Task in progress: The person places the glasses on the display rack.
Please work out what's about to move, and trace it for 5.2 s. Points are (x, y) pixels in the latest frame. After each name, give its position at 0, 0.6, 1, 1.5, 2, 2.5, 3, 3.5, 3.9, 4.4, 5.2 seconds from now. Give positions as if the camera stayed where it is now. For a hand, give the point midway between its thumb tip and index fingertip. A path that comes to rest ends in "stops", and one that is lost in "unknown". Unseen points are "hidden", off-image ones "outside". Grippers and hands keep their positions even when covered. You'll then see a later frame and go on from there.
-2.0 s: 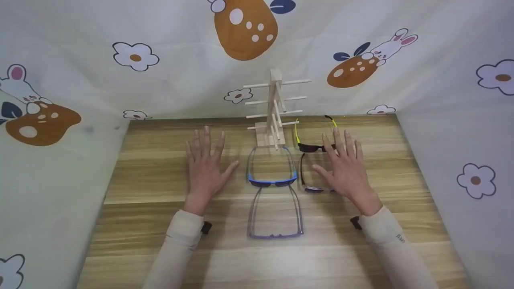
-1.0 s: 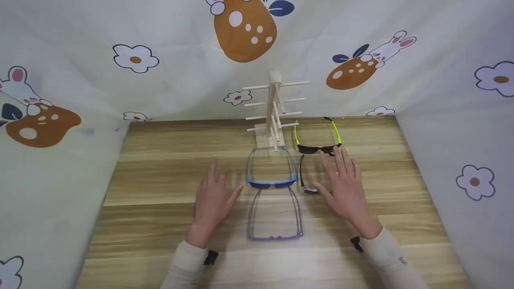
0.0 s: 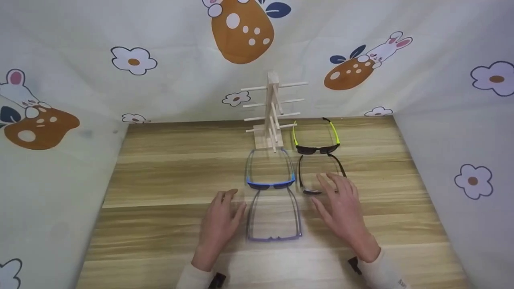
left hand: (238, 200) (243, 208) (245, 209) (247, 212) (248, 215) (248, 220) (248, 221) (247, 222) (247, 225) (247, 229) (250, 223)
right hand: (311, 190) (308, 198) (304, 205) (298, 214) (293, 219) (291, 223) (292, 226) (291, 230) (292, 232) (291, 234) (295, 223)

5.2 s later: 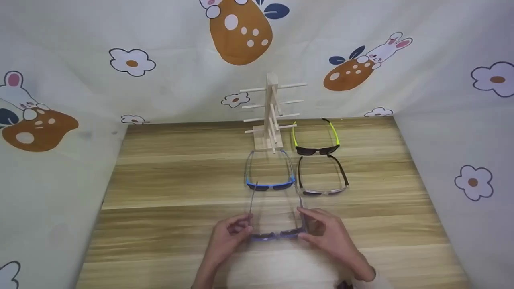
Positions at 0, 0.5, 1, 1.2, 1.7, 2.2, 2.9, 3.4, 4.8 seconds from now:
purple-framed sunglasses: (277, 234) (276, 224) (277, 215) (277, 210) (280, 202) (280, 195) (279, 184) (275, 178) (277, 157)
left hand: (249, 225) (246, 213) (245, 202) (244, 199) (246, 198) (249, 198) (253, 192) (251, 186) (254, 168)
right hand: (294, 224) (294, 212) (295, 204) (295, 200) (300, 190) (302, 185) (299, 180) (299, 174) (298, 157)

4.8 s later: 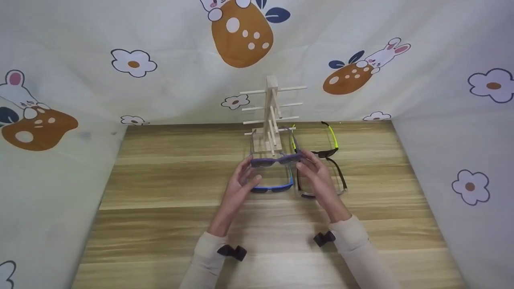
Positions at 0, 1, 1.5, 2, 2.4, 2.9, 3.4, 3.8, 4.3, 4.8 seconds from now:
left hand: (253, 169) (250, 164) (250, 162) (252, 162) (253, 162) (253, 163) (250, 164) (245, 166) (236, 174) (234, 185)
right hand: (297, 159) (295, 157) (292, 154) (292, 154) (291, 154) (293, 155) (296, 156) (299, 161) (298, 170) (296, 180)

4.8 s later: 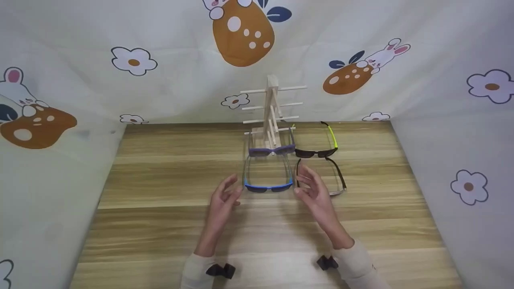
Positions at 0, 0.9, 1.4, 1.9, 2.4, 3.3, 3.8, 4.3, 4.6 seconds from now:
left hand: (234, 184) (238, 191) (241, 193) (244, 194) (246, 194) (245, 195) (245, 197) stops
right hand: (296, 180) (286, 202) (282, 205) (281, 202) (280, 199) (280, 200) (282, 202) stops

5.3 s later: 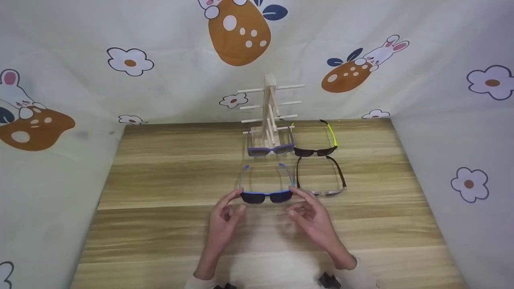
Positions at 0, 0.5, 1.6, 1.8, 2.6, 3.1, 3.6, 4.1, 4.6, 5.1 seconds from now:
blue-framed sunglasses: (267, 195) (270, 196) (275, 180) (275, 176) (274, 163) (274, 158) (274, 155) (274, 151) (274, 148) (274, 144)
left hand: (240, 200) (241, 201) (246, 189) (247, 185) (248, 171) (249, 166) (248, 163) (247, 161) (247, 159) (247, 154)
right hand: (286, 202) (292, 200) (297, 184) (297, 180) (295, 167) (292, 162) (291, 159) (294, 155) (293, 152) (292, 149)

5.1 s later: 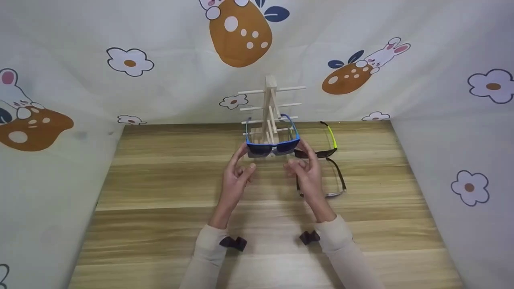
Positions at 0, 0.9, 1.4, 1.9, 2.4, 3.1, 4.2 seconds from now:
left hand: (246, 156) (247, 152) (246, 152) (246, 152) (245, 154) (245, 165) (265, 181)
right hand: (293, 151) (291, 147) (289, 148) (291, 149) (291, 151) (296, 157) (302, 174)

